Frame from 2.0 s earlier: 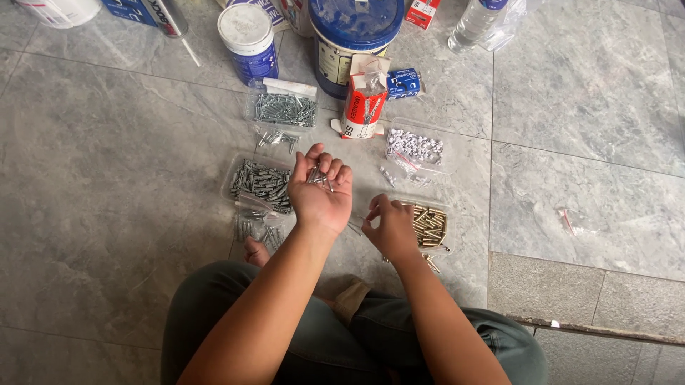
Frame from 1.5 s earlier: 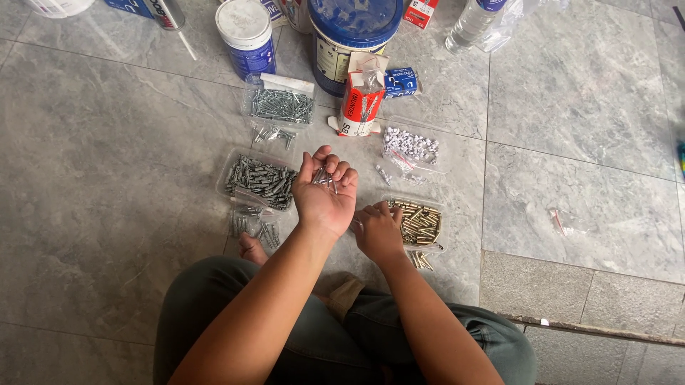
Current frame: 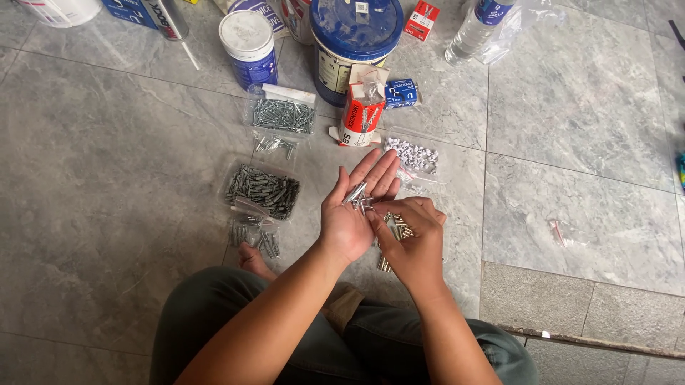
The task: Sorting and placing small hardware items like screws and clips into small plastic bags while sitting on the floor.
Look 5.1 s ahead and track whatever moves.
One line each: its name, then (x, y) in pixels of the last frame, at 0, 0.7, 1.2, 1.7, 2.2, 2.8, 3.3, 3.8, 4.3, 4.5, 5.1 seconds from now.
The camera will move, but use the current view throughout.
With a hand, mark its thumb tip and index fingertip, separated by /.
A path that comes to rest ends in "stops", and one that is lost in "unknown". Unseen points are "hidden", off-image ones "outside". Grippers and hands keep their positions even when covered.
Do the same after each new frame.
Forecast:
handful of silver screws: (358, 197) (354, 197) (361, 200) (340, 185) (332, 177) (339, 180) (367, 198) (366, 199) (355, 194) (332, 184) (328, 181)
pinch of silver screws: hidden hidden hidden hidden hidden hidden hidden hidden (383, 197) (388, 194) (354, 232)
left hand: (339, 164)/(377, 147) (333, 165)/(369, 149) (343, 171)/(385, 158) (315, 157)/(347, 139) (307, 150)/(340, 134) (316, 151)/(351, 133) (350, 166)/(387, 149) (348, 169)/(385, 153) (335, 167)/(367, 151) (306, 164)/(333, 146) (301, 160)/(328, 143)
right hand: (369, 214)/(372, 207) (366, 217)/(367, 209) (368, 222)/(366, 215) (375, 218)/(379, 212) (356, 230)/(355, 230) (363, 217)/(365, 208) (381, 207)/(383, 199) (383, 205)/(383, 196) (394, 202)/(395, 197) (398, 198)/(399, 192) (363, 229)/(363, 226)

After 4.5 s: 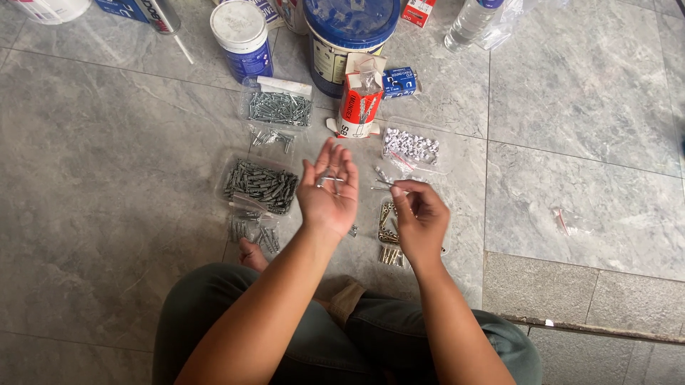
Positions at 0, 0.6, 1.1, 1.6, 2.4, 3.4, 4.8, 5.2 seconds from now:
pinch of silver screws: (383, 187) (351, 226) stops
right hand: (393, 191)/(394, 185) (360, 223)/(360, 220) (361, 223)/(360, 221) (353, 232)/(354, 221) (350, 240)/(350, 227) (349, 239)/(351, 235) (352, 234)/(355, 230) (352, 235)/(354, 231)

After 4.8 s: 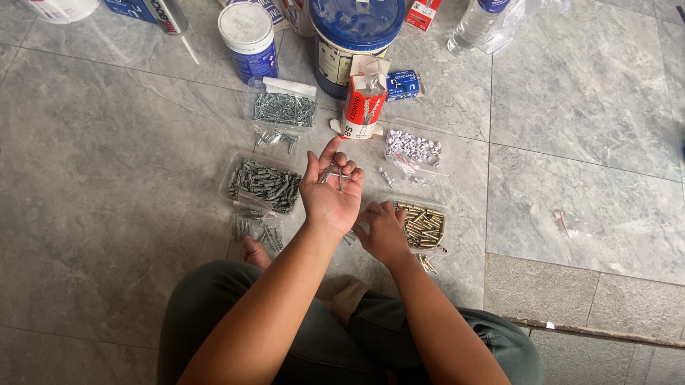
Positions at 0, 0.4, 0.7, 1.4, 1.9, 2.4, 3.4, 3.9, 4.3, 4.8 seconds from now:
handful of silver screws: (332, 174) (332, 174) (335, 172) (372, 186) (378, 191) (372, 189) hidden hidden hidden hidden
small clear zip bag: (371, 78) (371, 78) (371, 78) (371, 78) (371, 78) (371, 78) (371, 78) (372, 70) (378, 56) (380, 203)
left hand: (305, 150)/(335, 137) (305, 150)/(335, 138) (309, 146)/(340, 133) (355, 160)/(392, 141) (366, 162)/(403, 151) (357, 160)/(393, 153) (285, 77)/(279, 83) (378, 86)/(366, 69) (375, 65)/(375, 59) (371, 207)/(379, 184)
right hand: (357, 231)/(360, 227) (356, 232)/(359, 228) (356, 229)/(360, 224) (377, 201)/(380, 191) (386, 212)/(384, 201) (383, 212)/(380, 197) (356, 214)/(360, 210) (356, 211)/(362, 208) (356, 211)/(360, 209) (392, 214)/(394, 194)

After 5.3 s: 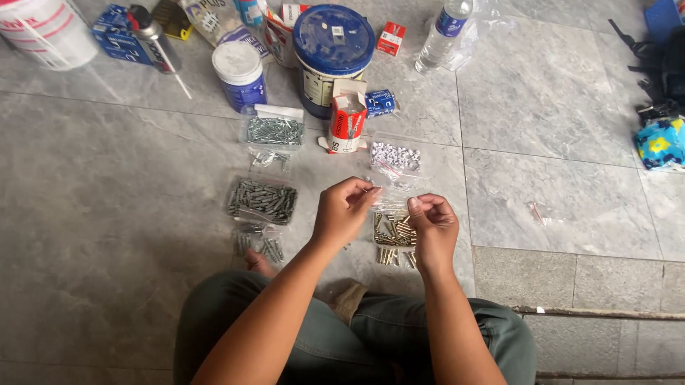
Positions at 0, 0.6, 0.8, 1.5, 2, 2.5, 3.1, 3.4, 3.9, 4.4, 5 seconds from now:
small clear zip bag: (393, 197) (382, 174) (384, 177) (397, 178) (384, 186) (379, 182) (388, 177) (389, 176) (385, 178) (385, 193) (384, 188)
left hand: (378, 193)/(377, 192) (362, 169)/(362, 173) (365, 169)/(362, 170) (381, 185)/(376, 181) (379, 178)/(378, 173) (388, 184)/(372, 160) (384, 180)/(375, 174) (361, 161)/(361, 171) (349, 155)/(344, 170) (385, 192)/(380, 195) (376, 190)/(376, 194)
right hand: (412, 199)/(418, 199) (404, 190)/(399, 198) (407, 190)/(403, 194) (413, 184)/(413, 182) (394, 193)/(392, 186) (388, 200)/(385, 201) (400, 190)/(403, 189) (408, 186)/(408, 184) (405, 186)/(406, 185) (377, 199)/(391, 200) (382, 200)/(389, 200)

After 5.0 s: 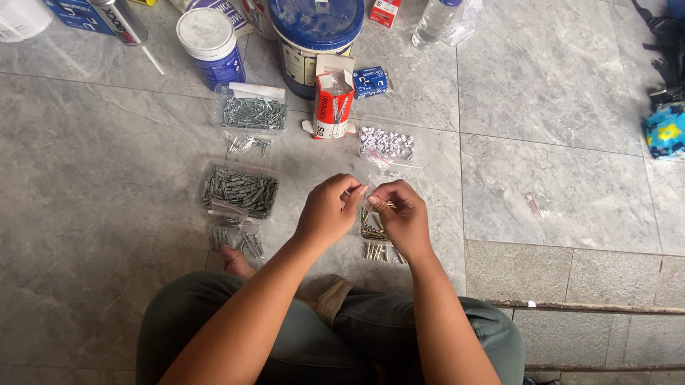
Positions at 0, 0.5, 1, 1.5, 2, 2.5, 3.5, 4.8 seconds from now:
small clear zip bag: (367, 192) (366, 199) (360, 185) (360, 204) (352, 180) (345, 182) (345, 179) (332, 172)
left hand: (361, 189)/(361, 193) (376, 207)/(371, 187) (349, 168)/(347, 172) (364, 222)/(365, 186) (370, 200)/(355, 165) (364, 188)/(361, 177) (353, 185)/(350, 166) (341, 158)/(349, 157)
right hand: (368, 199)/(376, 199) (377, 194)/(379, 194) (396, 193)/(382, 177) (386, 194)/(366, 192) (335, 240)/(340, 233) (331, 241)/(333, 239) (392, 185)/(388, 182) (331, 236)/(331, 233)

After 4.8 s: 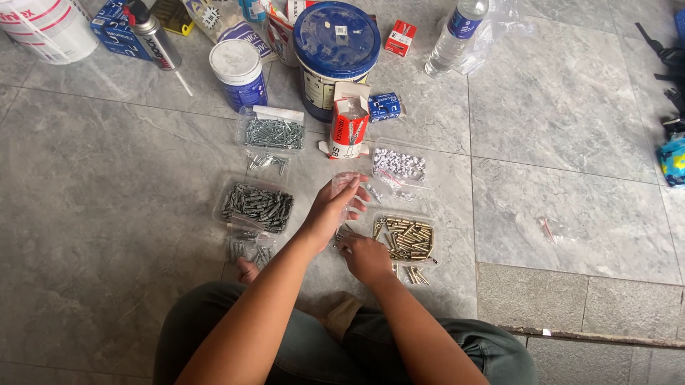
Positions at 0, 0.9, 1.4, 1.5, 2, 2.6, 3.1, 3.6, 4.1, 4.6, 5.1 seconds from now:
small clear zip bag: (348, 192) (345, 188) (344, 187) (344, 188) (355, 200) (369, 210) (343, 183) (346, 186) (349, 190) stops
left hand: (358, 179)/(365, 178) (355, 182)/(361, 179) (359, 187)/(360, 181) (360, 188)/(361, 181) (365, 207)/(363, 190) (382, 214)/(387, 204) (358, 181)/(361, 174) (362, 186)/(364, 177) (365, 191)/(367, 182) stops
right hand: (344, 254)/(344, 252) (345, 261)/(344, 257) (343, 260)/(340, 255) (342, 261)/(339, 256) (377, 229)/(367, 217) (379, 207)/(379, 198) (352, 246)/(351, 239) (344, 250)/(349, 244) (344, 254)/(346, 252) (350, 255)/(351, 249) (349, 256)/(347, 254)

